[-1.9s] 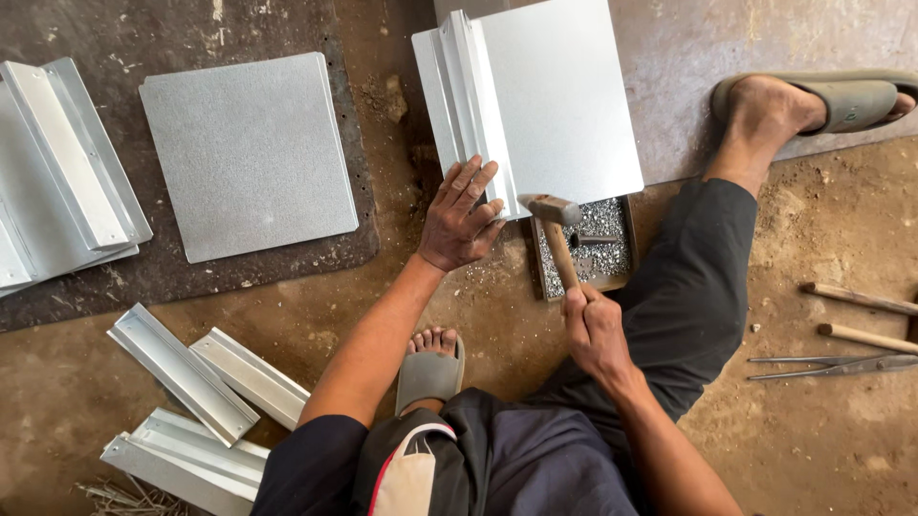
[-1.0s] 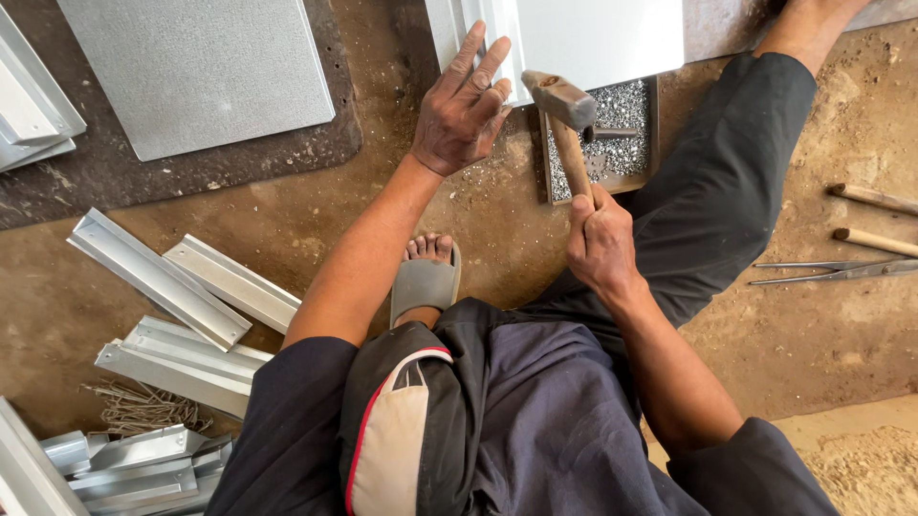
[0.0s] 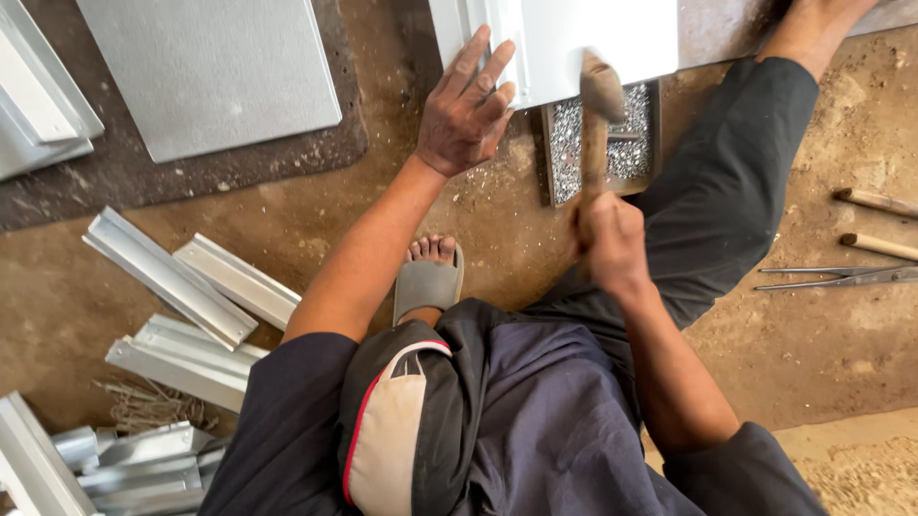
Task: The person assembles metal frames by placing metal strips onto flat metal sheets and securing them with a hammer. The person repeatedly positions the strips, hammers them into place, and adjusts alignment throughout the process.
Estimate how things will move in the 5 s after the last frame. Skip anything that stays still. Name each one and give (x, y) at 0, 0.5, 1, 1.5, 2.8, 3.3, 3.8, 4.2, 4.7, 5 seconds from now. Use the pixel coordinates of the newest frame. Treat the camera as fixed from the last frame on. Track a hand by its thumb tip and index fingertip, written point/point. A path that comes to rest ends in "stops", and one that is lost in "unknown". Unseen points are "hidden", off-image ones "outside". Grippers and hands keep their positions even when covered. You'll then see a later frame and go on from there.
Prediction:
wooden-handled hammer: (595, 143) (647, 121) (579, 197) (528, 225) stops
square metal sheet with channel strip: (554, 29) (553, 23) (555, 15) (567, 42) hidden (575, 49) (554, 59) (557, 59) (558, 59) (563, 54)
left hand: (508, 101)/(505, 89) (512, 99)/(505, 91) (516, 94)/(502, 81) (499, 30)/(507, 13) unknown
right hand: (604, 205)/(579, 239) (627, 188)/(610, 207) (579, 229)/(580, 265) (578, 178)/(577, 184) (557, 163)/(557, 157) (508, 132)/(506, 124) (504, 118)/(500, 115) (502, 114)/(499, 108) (511, 114)/(508, 110) (559, 93)/(550, 98)

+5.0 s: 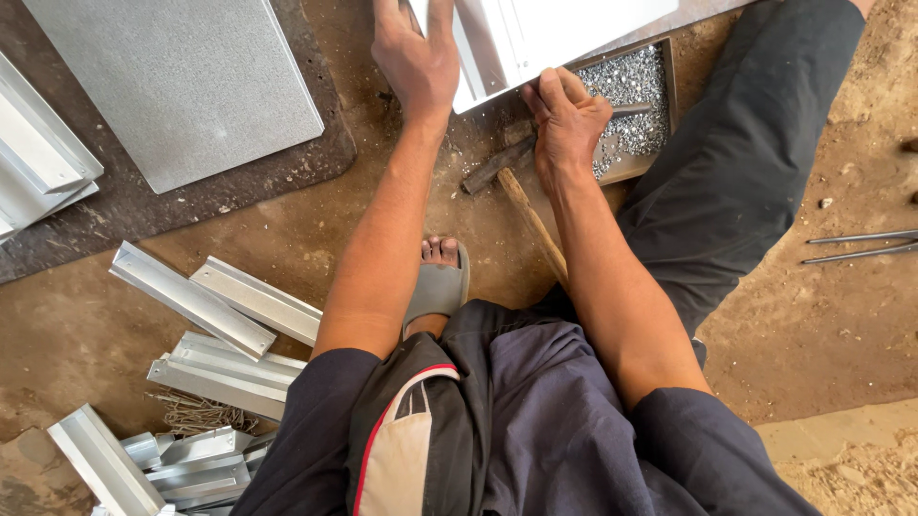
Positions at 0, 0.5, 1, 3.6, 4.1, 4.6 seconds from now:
wooden-handled hammer: (528, 212) (528, 212) (532, 186) (562, 164) (509, 216) (539, 223)
square metal sheet with channel strip: (548, 23) outside outside hidden hidden hidden
right hand: (550, 68)/(540, 74) (536, 104)/(545, 114) (543, 226)/(547, 240) (565, 217)/(557, 232) (539, 238)/(557, 271) (576, 168)/(583, 171)

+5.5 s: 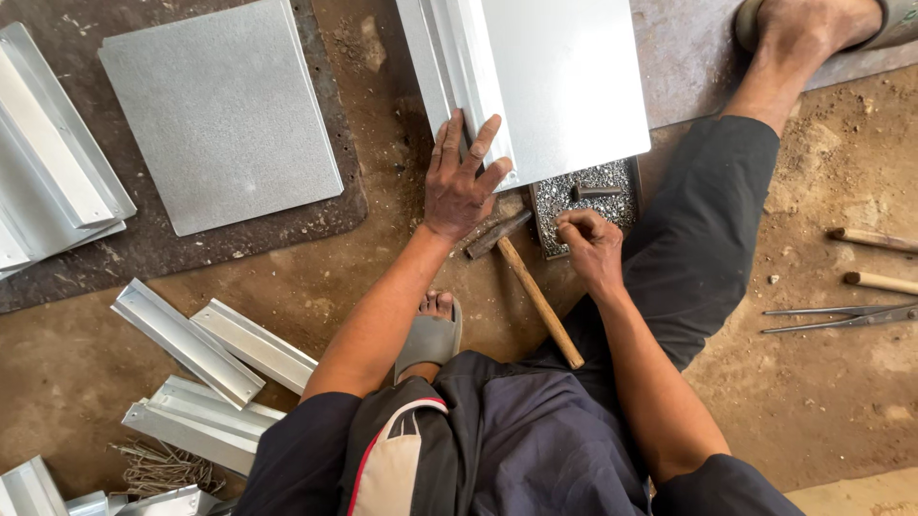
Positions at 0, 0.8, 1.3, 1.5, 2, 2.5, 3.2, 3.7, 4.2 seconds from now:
wooden-handled hammer: (529, 287) (529, 287) (529, 287) (529, 287) (529, 287) (520, 271) (545, 140) (536, 124) (557, 129)
square metal sheet with channel strip: (524, 64) (570, 80) (532, 95) (530, 93) (532, 90) (526, 72) (537, 90) stops
left hand: (493, 159)/(499, 161) (515, 143)/(498, 119) (503, 185)/(504, 178) (507, 185)/(509, 176) (484, 55)/outside (481, 53)/(385, 5) (481, 54)/(397, 46) (482, 56)/(416, 50) (483, 54)/(410, 44)
right hand: (564, 222)/(560, 220) (522, 155)/(535, 136) (548, 172)/(554, 194) (549, 172)/(559, 196) (549, 171)/(562, 188) (510, 304)/(532, 294) (560, 187)/(564, 222) (550, 181)/(559, 217) (580, 178)/(559, 222)

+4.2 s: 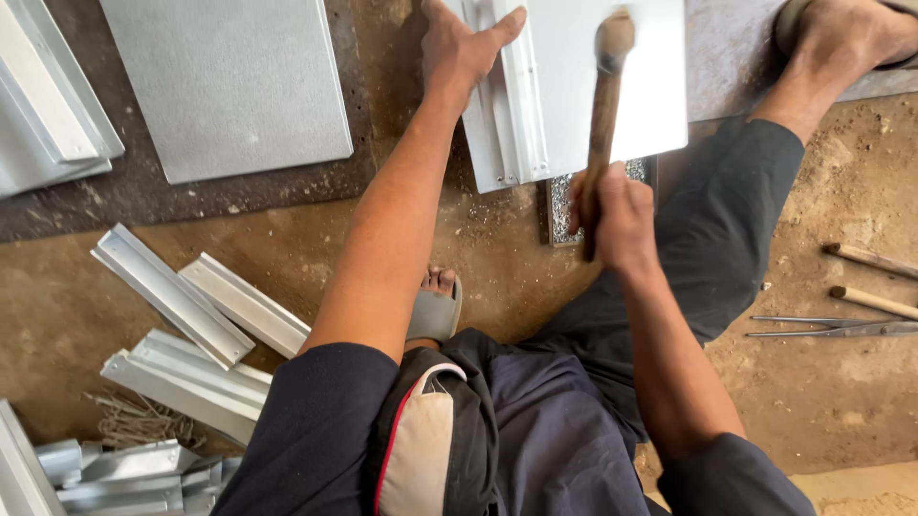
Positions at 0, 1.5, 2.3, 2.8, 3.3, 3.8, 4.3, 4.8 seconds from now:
wooden-handled hammer: (604, 118) (531, 261) (531, 261) (531, 261) (531, 261) (531, 261) (531, 261) (539, 254)
square metal sheet with channel strip: (569, 69) (561, 96) (513, 62) (509, 77) (512, 79) (509, 86) (514, 92) (515, 91)
left hand: (521, 24)/(441, 1) (504, 87)/(500, 28) (482, 146)/(503, 129) (477, 139)/(507, 141) (469, 141)/(502, 136) (478, 138)/(510, 142) (480, 145)/(508, 150) (482, 146)/(503, 147)
right hand: (618, 172)/(587, 214) (560, 237)/(573, 231) (582, 209)/(576, 210) (528, 184)/(531, 176) (533, 144)/(523, 144) (562, 154)/(562, 151) (561, 146)/(558, 150) (545, 285)/(543, 295)

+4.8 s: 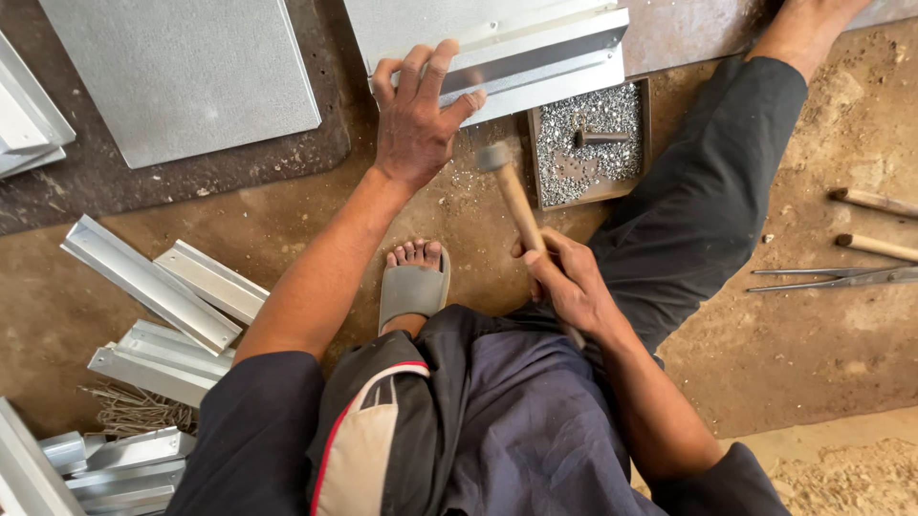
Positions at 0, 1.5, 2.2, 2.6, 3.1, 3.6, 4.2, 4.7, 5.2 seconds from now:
wooden-handled hammer: (522, 215) (569, 167) (564, 201) (514, 236) stops
square metal sheet with channel strip: (485, 36) (484, 33) (481, 17) (480, 23) (412, 44) (415, 50) (410, 48) (406, 41) (408, 52)
left hand: (454, 102)/(477, 101) (449, 103)/(474, 98) (452, 93)/(479, 89) (442, 94)/(439, 55) (545, 90)/(511, 31) (483, 81)/(508, 63) (503, 105)/(508, 53) (502, 106)/(507, 54) (496, 102)/(505, 66)
right hand: (529, 248)/(529, 259) (551, 201)/(546, 209) (572, 238)/(562, 277) (563, 182)/(573, 194) (565, 172)/(565, 180) (558, 165)/(556, 160) (525, 118)/(525, 113) (534, 104)/(530, 95) (539, 100)/(537, 87)

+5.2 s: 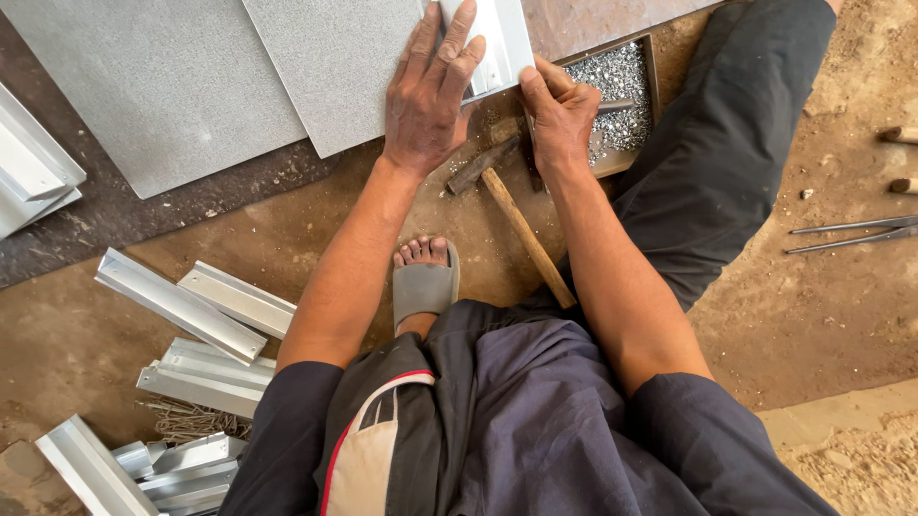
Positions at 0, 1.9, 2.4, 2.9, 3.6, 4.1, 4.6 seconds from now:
wooden-handled hammer: (518, 222) (602, 135) (809, 295) (521, 217) (515, 228) stops
square metal sheet with channel strip: (382, 43) (391, 39) (393, 43) (401, 42) (413, 42) (421, 38) (421, 41)
left hand: (482, 81)/(482, 42) (480, 50)/(459, 3) (485, 69)/(478, 9) unknown
right hand: (528, 73)/(525, 58) (589, 187)/(575, 207) (628, 227)/(616, 212) (518, 225)/(534, 241) (569, 137)/(574, 153) (531, 121)/(527, 112) (505, 83)/(498, 79)

